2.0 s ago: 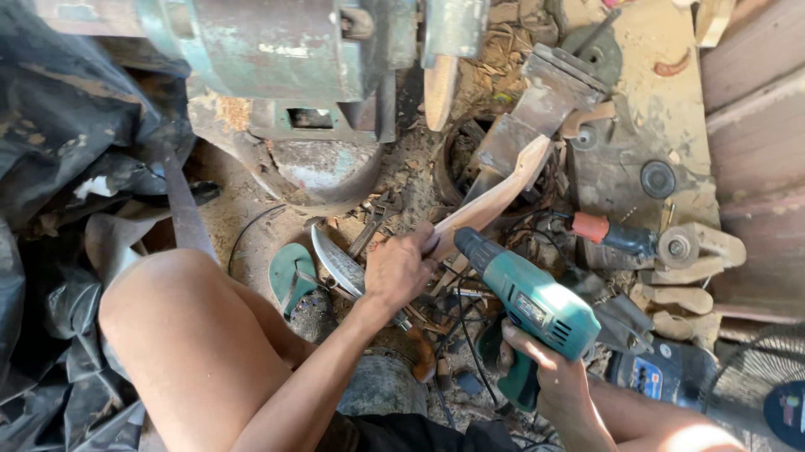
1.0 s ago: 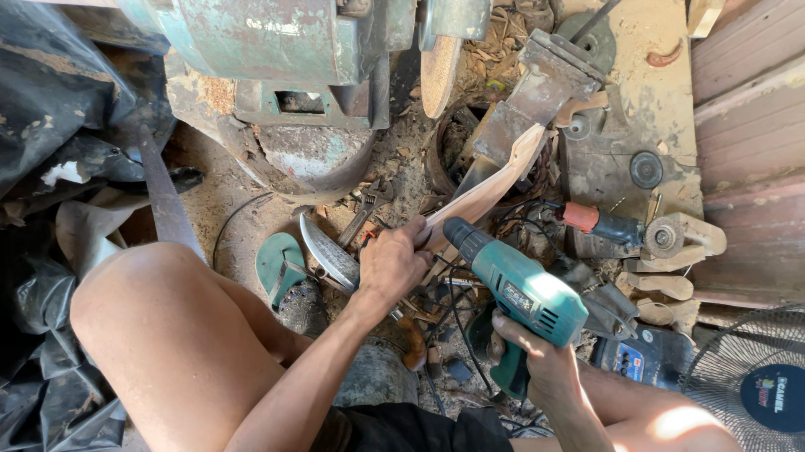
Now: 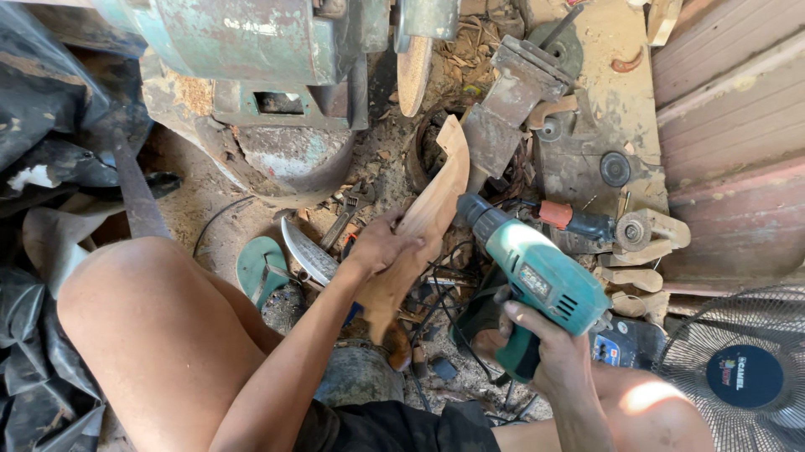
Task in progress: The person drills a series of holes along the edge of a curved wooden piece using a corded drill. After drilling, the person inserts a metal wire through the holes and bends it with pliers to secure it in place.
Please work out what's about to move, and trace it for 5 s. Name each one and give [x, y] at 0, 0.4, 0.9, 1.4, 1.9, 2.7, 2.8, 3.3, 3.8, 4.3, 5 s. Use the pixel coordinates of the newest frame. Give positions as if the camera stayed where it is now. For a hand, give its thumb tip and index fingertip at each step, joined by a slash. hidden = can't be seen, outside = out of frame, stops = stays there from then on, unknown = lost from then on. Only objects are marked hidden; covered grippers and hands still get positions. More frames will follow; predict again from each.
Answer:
teal corded drill: [538, 276] [543, 274] [522, 256] [520, 253] [526, 251] [529, 253] [529, 253] [525, 251] [571, 258] [597, 265] [573, 258]
curved wooden sheath piece: [419, 234] [438, 225] [429, 213] [433, 212] [441, 212] [446, 216] [446, 216] [445, 217] [446, 231] [475, 250] [462, 244]
left hand: [427, 244]/[408, 208] [432, 241]/[426, 206] [424, 227]/[419, 200] [426, 224]/[422, 201] [437, 226]/[433, 204] [440, 230]/[438, 209] [441, 231]/[439, 211] [440, 228]/[435, 210] [451, 233]/[438, 210] [476, 255]/[464, 234] [463, 251]/[453, 230]
right hand: [511, 310]/[511, 286] [521, 304]/[515, 294] [502, 284]/[499, 271] [502, 278]/[498, 271] [508, 271]/[506, 269] [511, 276]/[509, 267] [511, 275]/[509, 266] [506, 273]/[506, 267] [554, 284]/[550, 265] [581, 287]/[578, 275] [556, 281]/[553, 272]

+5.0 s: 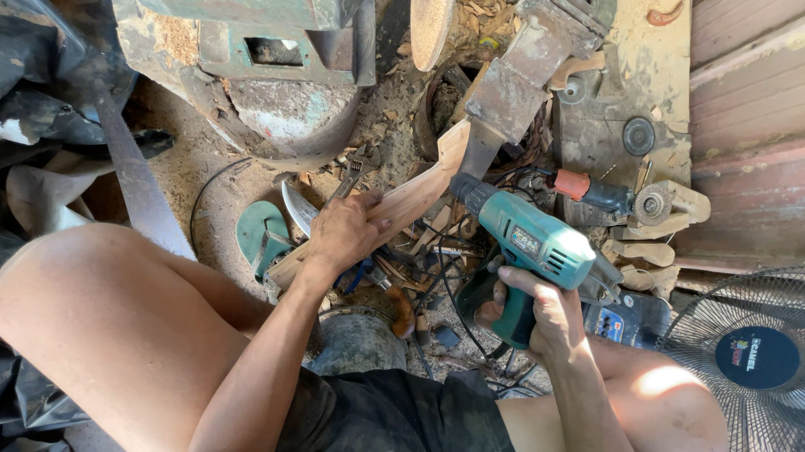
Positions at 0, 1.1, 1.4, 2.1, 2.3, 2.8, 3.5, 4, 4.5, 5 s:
teal corded drill: [531, 240] [524, 236] [525, 235] [522, 237] [521, 237] [521, 237] [514, 228] [519, 243] [572, 269] [580, 259]
curved wooden sheath piece: [389, 213] [396, 212] [397, 212] [397, 213] [397, 213] [397, 213] [394, 208] [410, 219] [413, 244] [429, 251]
left hand: [388, 223]/[379, 193] [396, 224]/[391, 200] [395, 222]/[391, 199] [395, 225]/[390, 200] [395, 225]/[390, 200] [395, 225]/[390, 198] [392, 221]/[385, 207] [409, 216]/[404, 207] [420, 225]/[408, 207] [444, 230]/[428, 218]
right hand: [504, 273]/[503, 258] [497, 265]/[501, 252] [498, 263]/[501, 250] [495, 264]/[497, 253] [494, 264]/[497, 251] [492, 264]/[496, 252] [486, 257]/[491, 242] [494, 277]/[498, 263] [543, 306]/[546, 278] [554, 289]/[556, 272]

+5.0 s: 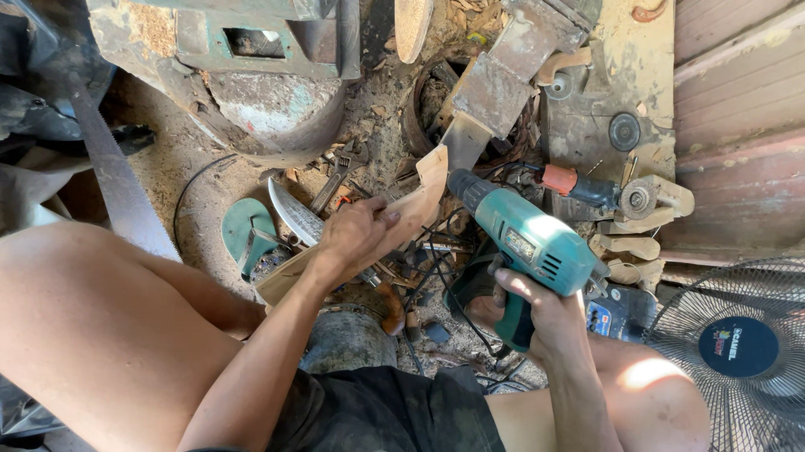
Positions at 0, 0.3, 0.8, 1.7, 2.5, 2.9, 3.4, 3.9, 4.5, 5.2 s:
teal corded drill: [528, 242] [520, 236] [510, 237] [541, 240] [495, 204] [507, 214] [524, 217] [523, 213] stops
curved wooden sheath piece: [382, 239] [369, 241] [366, 238] [384, 225] [351, 203] [352, 206] [371, 203] [373, 205] [369, 214] [371, 212]
left hand: [395, 216]/[383, 204] [396, 198]/[379, 184] [393, 193]/[390, 193] [451, 177]/[437, 155] [431, 159]/[422, 145] [425, 162]/[419, 155] [439, 173]/[437, 165] [440, 162]/[433, 158] [447, 172]/[438, 153] [449, 170]/[441, 157]
right hand: [501, 275]/[505, 258] [493, 268]/[497, 246] [483, 270]/[488, 244] [517, 271]/[519, 256] [474, 233]/[476, 222] [487, 240]/[493, 230] [506, 245]/[511, 236] [504, 241]/[507, 227] stops

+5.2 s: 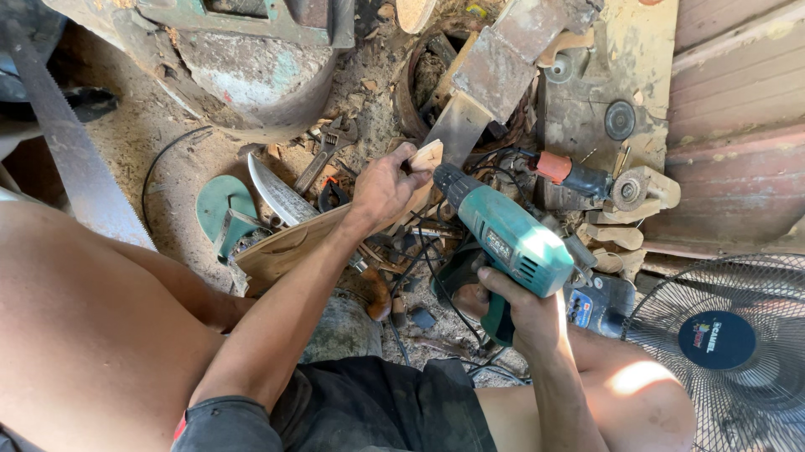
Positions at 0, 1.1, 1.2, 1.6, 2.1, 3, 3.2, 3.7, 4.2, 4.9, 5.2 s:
teal corded drill: [508, 241] [505, 239] [522, 232] [523, 233] [515, 239] [501, 244] [501, 245] [541, 232] [553, 240] [549, 241] [544, 243]
curved wooden sheath piece: [333, 223] [361, 232] [358, 231] [350, 229] [351, 230] [353, 231] [353, 231] [347, 227] [380, 229] [386, 212] [382, 229]
left hand: [428, 176]/[420, 159] [415, 182]/[415, 171] [415, 178]/[415, 168] [402, 163]/[400, 159] [408, 176]/[407, 170] [409, 177]/[408, 169] [408, 177]/[408, 169] [397, 164]/[398, 151] [409, 141]/[410, 136] [403, 149]/[419, 136] [388, 148]/[410, 143]
right hand: [483, 274]/[492, 253] [483, 270]/[489, 248] [497, 263]/[503, 240] [495, 266]/[507, 241] [488, 273]/[498, 250] [476, 278]/[481, 256] [474, 277]/[481, 255] [508, 266]/[517, 241] [520, 275]/[530, 248] [516, 275]/[528, 247] [513, 277]/[523, 250]

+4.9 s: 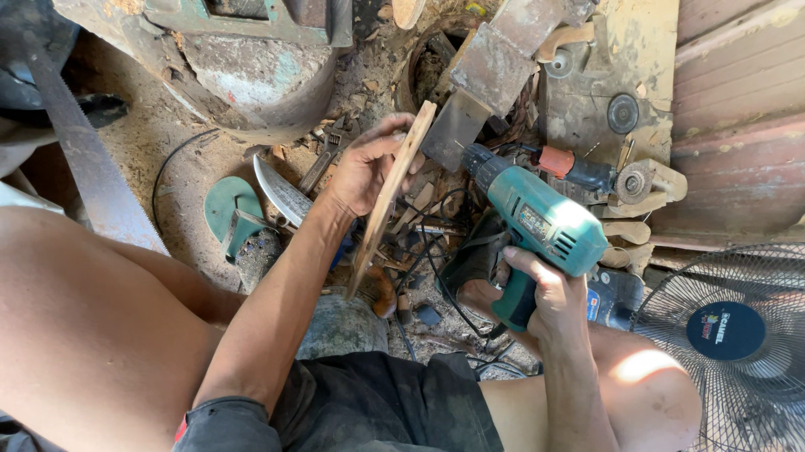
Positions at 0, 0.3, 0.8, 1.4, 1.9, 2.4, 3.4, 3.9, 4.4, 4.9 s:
curved wooden sheath piece: [386, 198] [382, 215] [391, 212] [395, 208] [391, 216] [390, 213] [406, 206] [407, 211] [408, 220] [403, 222]
left hand: [401, 138]/[417, 126] [387, 137]/[408, 133] [404, 140]/[421, 132] [409, 137]/[423, 128] [396, 137]/[422, 140] [395, 137]/[423, 140] [416, 146]/[436, 143] [415, 142]/[431, 130] [420, 141]/[423, 131] [420, 145]/[410, 141]

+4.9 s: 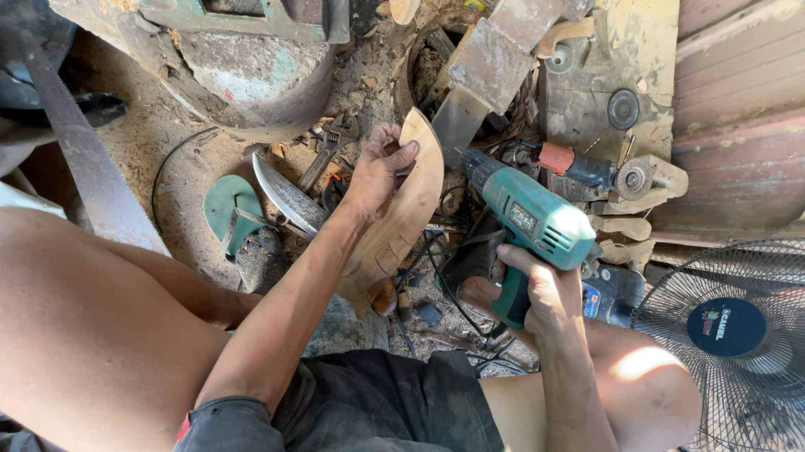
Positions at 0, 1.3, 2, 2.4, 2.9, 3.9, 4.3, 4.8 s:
teal corded drill: [531, 218] [569, 229] [575, 246] [571, 248] [567, 237] [563, 234] [566, 233] [561, 238]
curved wooden sheath piece: [400, 218] [371, 241] [392, 250] [396, 250] [404, 236] stops
left hand: [416, 143]/[406, 139] [427, 169]/[396, 146] [448, 184]/[426, 154] [447, 178]/[427, 153] [448, 169]/[429, 142] [451, 168]/[436, 142] [457, 170]/[438, 141] [457, 186]/[435, 155]
right hand: [500, 252]/[512, 225] [536, 264]/[547, 235] [544, 278]/[552, 249] [541, 283]/[552, 254] [540, 274]/[545, 249] [536, 272]/[541, 248] stops

